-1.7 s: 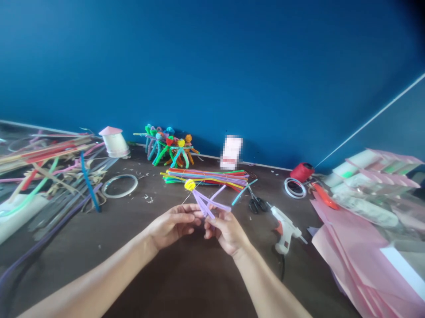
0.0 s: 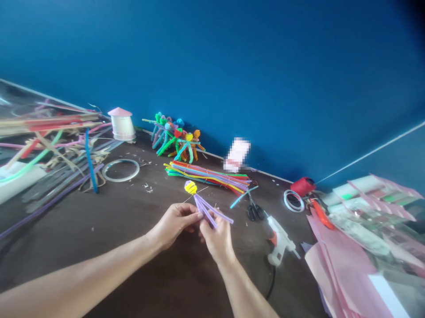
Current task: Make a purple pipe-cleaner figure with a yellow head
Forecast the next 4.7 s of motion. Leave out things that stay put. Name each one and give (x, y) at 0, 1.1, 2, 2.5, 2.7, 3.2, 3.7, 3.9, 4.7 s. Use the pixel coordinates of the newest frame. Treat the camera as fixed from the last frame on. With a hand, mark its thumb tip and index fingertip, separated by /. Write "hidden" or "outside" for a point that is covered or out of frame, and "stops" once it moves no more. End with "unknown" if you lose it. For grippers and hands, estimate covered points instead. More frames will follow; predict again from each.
purple pipe-cleaner figure with yellow head: (201, 203) (197, 199) (196, 200) (196, 199) (196, 199) (199, 198) (199, 198) (199, 198) (195, 196)
left hand: (204, 214)/(199, 218) (202, 211)/(196, 215) (200, 210)/(198, 212) (200, 218)/(199, 209) (195, 220)/(196, 213) (197, 218)/(200, 210) (195, 220)/(204, 210) (201, 218)/(207, 216) (202, 210)/(197, 215)

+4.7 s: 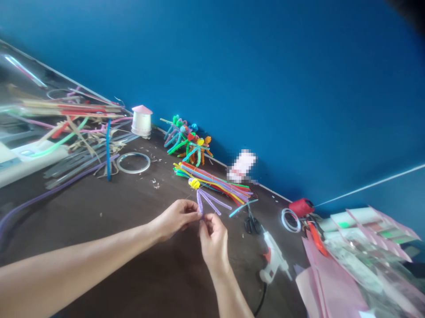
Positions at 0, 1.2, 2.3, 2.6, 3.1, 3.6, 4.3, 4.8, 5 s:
purple pipe-cleaner figure with yellow head: (201, 199) (197, 204) (204, 208) (213, 208) (215, 210) (206, 200) (211, 198) (197, 211) (193, 209)
left hand: (206, 214)/(200, 217) (204, 219)/(203, 220) (198, 223)/(197, 227) (205, 223)/(203, 230) (206, 224)/(205, 233) (206, 217)/(203, 220) (203, 233)/(211, 213) (207, 218)/(208, 216) (206, 216)/(205, 214)
right hand: (202, 220)/(200, 219) (204, 219)/(202, 229) (202, 219)/(202, 217) (209, 215)/(207, 215) (214, 214)/(211, 218) (207, 216)/(206, 212) (218, 215)/(216, 222) (210, 226)/(212, 232) (207, 224)/(208, 229)

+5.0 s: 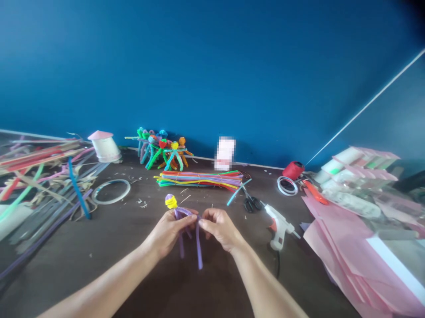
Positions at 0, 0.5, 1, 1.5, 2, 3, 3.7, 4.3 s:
purple pipe-cleaner figure with yellow head: (183, 214) (183, 211) (183, 214) (176, 209) (179, 209) (178, 209) stops
left hand: (198, 215)/(197, 213) (193, 213)/(194, 212) (197, 225)/(193, 225) (191, 211)/(188, 212) (189, 210)/(185, 211) (188, 210)/(185, 211) (191, 210)/(186, 213) (187, 210)/(183, 209)
right hand: (201, 222)/(204, 226) (195, 226)/(195, 228) (202, 224)/(204, 226) (197, 223)/(190, 219) (196, 221)/(193, 230) (196, 222)/(189, 232) (196, 227)/(189, 221) (198, 219)/(194, 222)

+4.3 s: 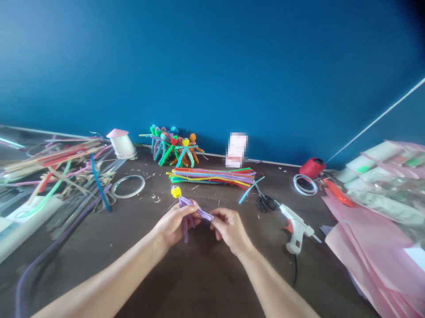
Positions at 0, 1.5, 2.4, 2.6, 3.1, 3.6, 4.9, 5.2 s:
left hand: (199, 207)/(195, 206) (206, 212)/(201, 209) (207, 213)/(203, 207) (204, 211)/(204, 207) (201, 205)/(200, 203) (203, 207)/(201, 205) (205, 211)/(203, 212) (206, 211)/(203, 212)
right hand: (210, 216)/(206, 219) (214, 213)/(212, 211) (208, 217)/(207, 214) (209, 214)/(209, 213) (211, 213)/(210, 213) (211, 216)/(210, 220) (206, 222)/(203, 217) (206, 221)/(204, 218)

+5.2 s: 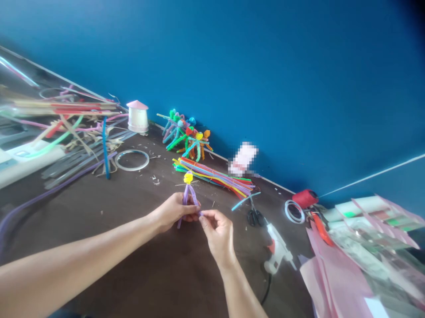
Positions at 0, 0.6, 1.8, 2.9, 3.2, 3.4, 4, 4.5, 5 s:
right hand: (201, 217)/(200, 214) (208, 215)/(208, 207) (201, 215)/(201, 217) (206, 211)/(205, 218) (207, 212)/(206, 220) (206, 213)/(206, 214) (208, 219)/(198, 216) (203, 217)/(205, 214) (209, 218)/(208, 219)

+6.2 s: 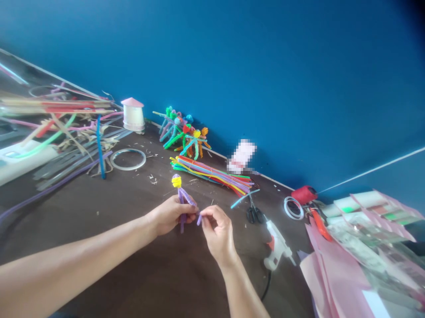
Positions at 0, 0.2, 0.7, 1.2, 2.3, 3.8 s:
right hand: (204, 217)/(200, 218) (209, 209)/(203, 214) (200, 219)/(203, 222) (201, 216)/(202, 223) (207, 211)/(201, 222) (206, 212)/(204, 220)

